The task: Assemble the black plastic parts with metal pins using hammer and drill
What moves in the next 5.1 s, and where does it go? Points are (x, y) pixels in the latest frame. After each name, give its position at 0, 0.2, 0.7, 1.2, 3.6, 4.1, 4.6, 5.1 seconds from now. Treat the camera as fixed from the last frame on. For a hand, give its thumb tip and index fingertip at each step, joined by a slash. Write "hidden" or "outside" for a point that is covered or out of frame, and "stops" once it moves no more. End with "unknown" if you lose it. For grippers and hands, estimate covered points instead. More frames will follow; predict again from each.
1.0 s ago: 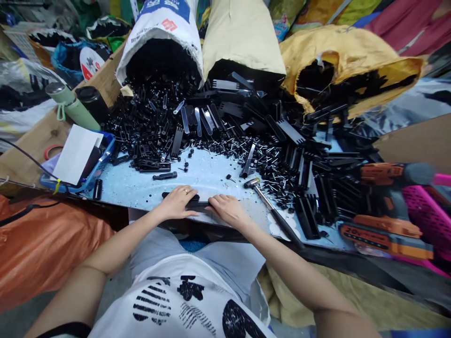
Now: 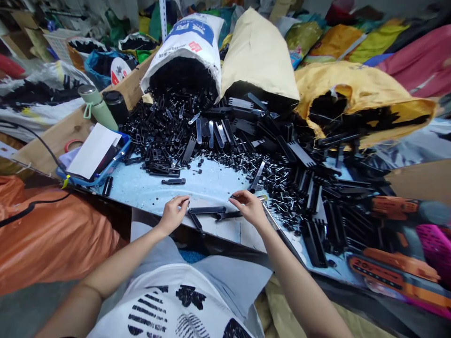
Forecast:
small hammer with black grip: (280, 232) (280, 232) (280, 232) (280, 232) (271, 223) (274, 217) (281, 220) (277, 222)
black plastic channel with lever: (206, 210) (205, 211) (207, 210) (205, 214) (204, 206) (204, 205) (205, 205) (205, 224)
black plastic strip: (231, 215) (231, 215) (231, 215) (235, 227) (237, 217) (237, 217) (237, 217) (232, 233)
left hand: (187, 201)/(190, 198) (187, 206)/(191, 202) (189, 206)/(191, 204) (191, 206)/(195, 203) (219, 221)/(217, 206) (218, 226)/(217, 204) (209, 220)/(212, 206) (216, 218)/(204, 216)
right hand: (230, 199)/(232, 196) (227, 207)/(229, 204) (224, 209)/(223, 208) (224, 219)/(221, 213) (273, 230)/(275, 235) (268, 227)/(264, 237) (274, 222)/(279, 227) (237, 237)/(244, 233)

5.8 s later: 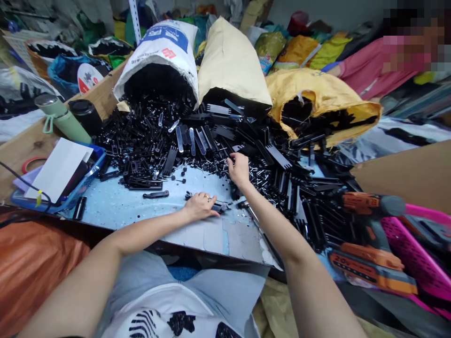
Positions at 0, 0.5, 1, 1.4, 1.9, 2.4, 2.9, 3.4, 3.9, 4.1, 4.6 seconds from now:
black plastic channel with lever: (206, 201) (197, 175) stops
black plastic strip: (218, 207) (197, 179) stops
black plastic channel with lever: hidden (224, 144) (200, 210) (196, 216) (199, 214) (195, 223) (191, 220) (188, 220) (187, 219) (186, 220) (189, 217)
black plastic strip: hidden hidden hidden hidden hidden hidden (221, 217) (211, 234) (210, 234) (211, 232) (216, 224)
left hand: (220, 213)/(215, 193) (149, 156)/(150, 151) (178, 208)/(181, 202) (183, 213)/(185, 202) (189, 214)/(192, 202) (184, 217)/(187, 203) (196, 224)/(199, 217) (204, 229)/(206, 219) (207, 242)/(204, 218) (206, 237)/(202, 218) (203, 219)/(201, 206)
right hand: (228, 160)/(228, 157) (225, 148)/(228, 151) (208, 218)/(211, 203) (193, 206)/(190, 193) (197, 218)/(196, 198) (208, 201)/(206, 189) (224, 217)/(229, 211) (211, 240)/(217, 237) (211, 237)/(218, 235) (213, 235)/(218, 232) (215, 231)/(222, 228)

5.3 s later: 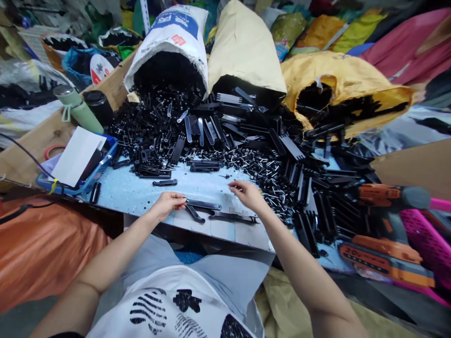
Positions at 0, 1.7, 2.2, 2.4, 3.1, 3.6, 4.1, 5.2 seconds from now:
black plastic channel with lever: (203, 205) hidden hidden (186, 205) (202, 208) (202, 209) (200, 209) (213, 278)
black plastic strip: (233, 218) hidden hidden hidden (228, 228) (230, 216) (234, 216) (245, 287)
left hand: (187, 198)/(184, 198) (195, 209)/(191, 208) unknown

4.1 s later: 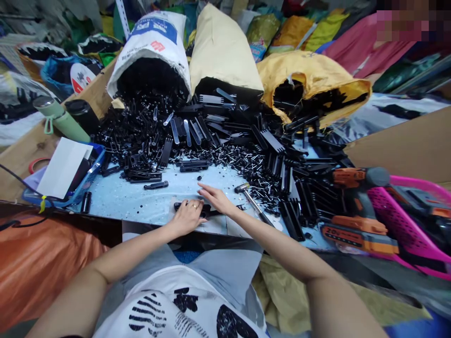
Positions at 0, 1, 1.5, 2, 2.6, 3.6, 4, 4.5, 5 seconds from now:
black plastic channel with lever: (192, 207) (203, 268) (191, 189) (186, 173) stops
black plastic strip: (224, 210) (233, 273) (205, 194) (186, 177) stops
black plastic channel with lever: hidden hidden hidden hidden (215, 171) (204, 188) (212, 194) (208, 191) (204, 190)
left hand: (205, 217)/(203, 200) (195, 260)/(204, 256) (202, 199)/(204, 185) (149, 148)/(147, 148) (157, 163)/(157, 163) (197, 198)/(200, 189) (197, 192)/(202, 182) (198, 197)/(203, 190) (196, 190)/(200, 181)
right hand: (200, 189)/(194, 182) (230, 260)/(213, 254) (209, 154)/(209, 149) unknown

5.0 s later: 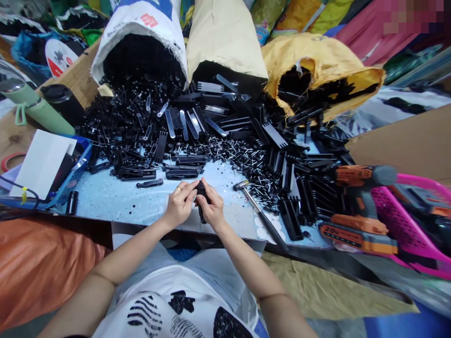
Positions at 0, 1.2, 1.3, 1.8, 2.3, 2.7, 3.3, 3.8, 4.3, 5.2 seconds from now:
black plastic channel with lever: (202, 201) (185, 216) (185, 216) (184, 207) (182, 205) (179, 204) (191, 201) (191, 201) (191, 200) (194, 204)
black plastic strip: hidden (211, 198) (220, 212) (211, 222) (210, 216) (207, 211) (216, 208) (221, 209) stops
left hand: (192, 193)/(198, 182) (201, 186)/(199, 183) (207, 199)/(206, 192) (203, 231)/(202, 207) (203, 222)/(198, 201) (201, 216)/(196, 200) (195, 162)/(195, 156) (188, 156)/(189, 155) (172, 195)/(176, 193) (196, 213)/(201, 200)
right hand: (196, 196)/(197, 178) (222, 209)/(221, 202) (219, 211)/(215, 212) (209, 225)/(215, 221) (211, 220)/(216, 216) (211, 213)/(214, 210) (215, 213)/(217, 206) (224, 159)/(224, 158) (219, 173)/(219, 172) (211, 213)/(208, 202)

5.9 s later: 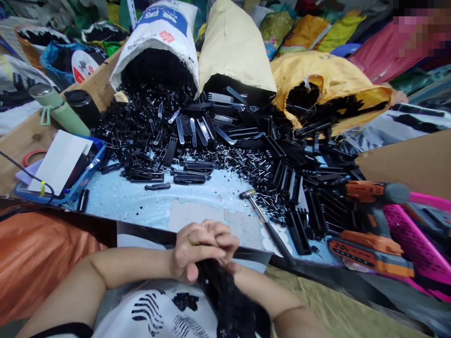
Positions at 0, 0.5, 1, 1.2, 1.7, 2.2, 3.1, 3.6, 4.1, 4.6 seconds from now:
black plastic channel with lever: (210, 280) (190, 187) stops
black plastic strip: (229, 293) (200, 192) (187, 193) stops
black plastic channel with lever: hidden (221, 133) (230, 153) (223, 183) (214, 218) (205, 210) (205, 214) (198, 212) (192, 215) (190, 214)
black plastic strip: hidden hidden hidden hidden hidden hidden hidden (304, 136) (218, 209) (220, 230)
right hand: (209, 249)/(194, 236) (223, 142)/(223, 137) (238, 145)/(226, 150) (222, 180)/(215, 176) (218, 224)/(217, 212) (204, 211)/(200, 195) (294, 140)/(300, 130) (296, 138)/(306, 130) (229, 224)/(227, 208) (212, 234)/(217, 229)

